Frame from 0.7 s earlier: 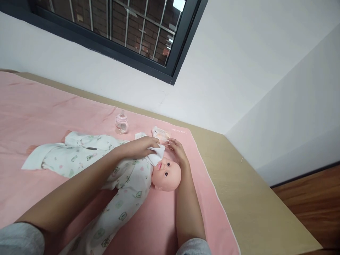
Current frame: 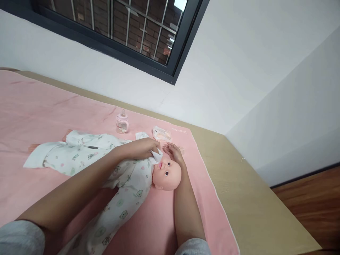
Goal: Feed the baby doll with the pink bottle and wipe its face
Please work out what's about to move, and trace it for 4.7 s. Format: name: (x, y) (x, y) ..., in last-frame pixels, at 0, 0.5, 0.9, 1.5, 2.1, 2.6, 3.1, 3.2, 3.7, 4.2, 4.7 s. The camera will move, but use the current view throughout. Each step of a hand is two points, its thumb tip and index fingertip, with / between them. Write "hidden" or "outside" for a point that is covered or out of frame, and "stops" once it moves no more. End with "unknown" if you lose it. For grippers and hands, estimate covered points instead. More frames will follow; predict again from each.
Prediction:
white tissue: (157, 156) (157, 163) (157, 165) (161, 157) (159, 161) (157, 163) (158, 156) (159, 156) (155, 158) (157, 164) (160, 159)
left hand: (146, 153)/(153, 161) (146, 157)/(148, 165) (143, 161)/(149, 160) (149, 154)/(157, 161) (148, 155)/(153, 164) (144, 157)/(150, 166) (146, 152)/(156, 159) (147, 152)/(156, 159) (143, 154)/(149, 160) (143, 159)/(149, 164) (147, 155)/(153, 162)

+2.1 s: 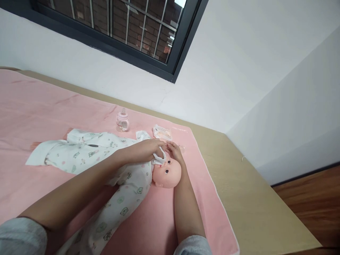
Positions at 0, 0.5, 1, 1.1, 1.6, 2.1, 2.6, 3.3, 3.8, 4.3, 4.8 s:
white tissue: (159, 159) (157, 161) (158, 154) (159, 154) (156, 156) (157, 162) (160, 157) (160, 161) (157, 160) (156, 141) (157, 146)
left hand: (148, 153)/(153, 162) (144, 155)/(151, 164) (146, 150)/(156, 157) (147, 150)/(156, 157) (144, 152)/(149, 158) (144, 157)/(149, 162) (148, 153)/(153, 160) (147, 156)/(151, 161) (144, 155)/(151, 164) (143, 140)/(153, 144) (140, 140)/(141, 147)
right hand: (167, 144)/(167, 142) (167, 143)/(167, 142) (167, 144)/(167, 142) (167, 143)/(167, 142) (166, 144)/(167, 142) (167, 143)/(167, 142) (167, 144)/(167, 142) (167, 144)/(167, 142) (169, 140)/(169, 138) (152, 145)/(156, 138) (156, 144)/(159, 141)

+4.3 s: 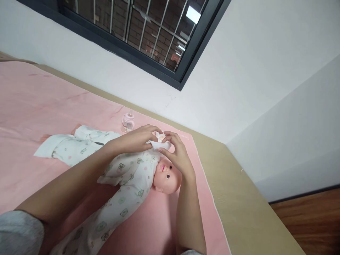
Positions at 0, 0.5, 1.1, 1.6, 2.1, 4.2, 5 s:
white tissue: (159, 145) (160, 150) (177, 152) (168, 137) stops
pink baby bottle: (128, 122) (128, 122) (128, 122) (128, 122) (128, 122) (128, 122) (136, 120)
left hand: (149, 143)/(158, 147) (146, 143)/(146, 150) (129, 139)/(138, 134) (118, 130)/(127, 126) (119, 131)/(127, 125) (126, 120)/(116, 108) unknown
right hand: (157, 149)/(161, 143) (161, 148)/(164, 146) (178, 146)/(178, 144) (169, 130)/(168, 128) (170, 135)/(170, 131) (181, 156)/(188, 151) (181, 156)/(188, 151)

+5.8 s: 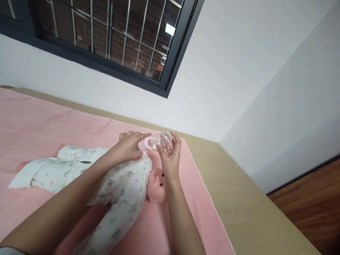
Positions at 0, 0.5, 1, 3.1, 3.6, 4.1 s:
pink baby bottle: (144, 145) (144, 148) (147, 149) (184, 158) stops
clear bottle cap: (165, 139) (152, 140) (151, 140) (188, 152) stops
left hand: (140, 152)/(151, 138) (142, 154)/(147, 125) (145, 158)/(149, 127) outside outside outside
right hand: (158, 144)/(169, 133) (148, 155)/(154, 133) (136, 164)/(152, 130) (182, 156)/(189, 150) unknown

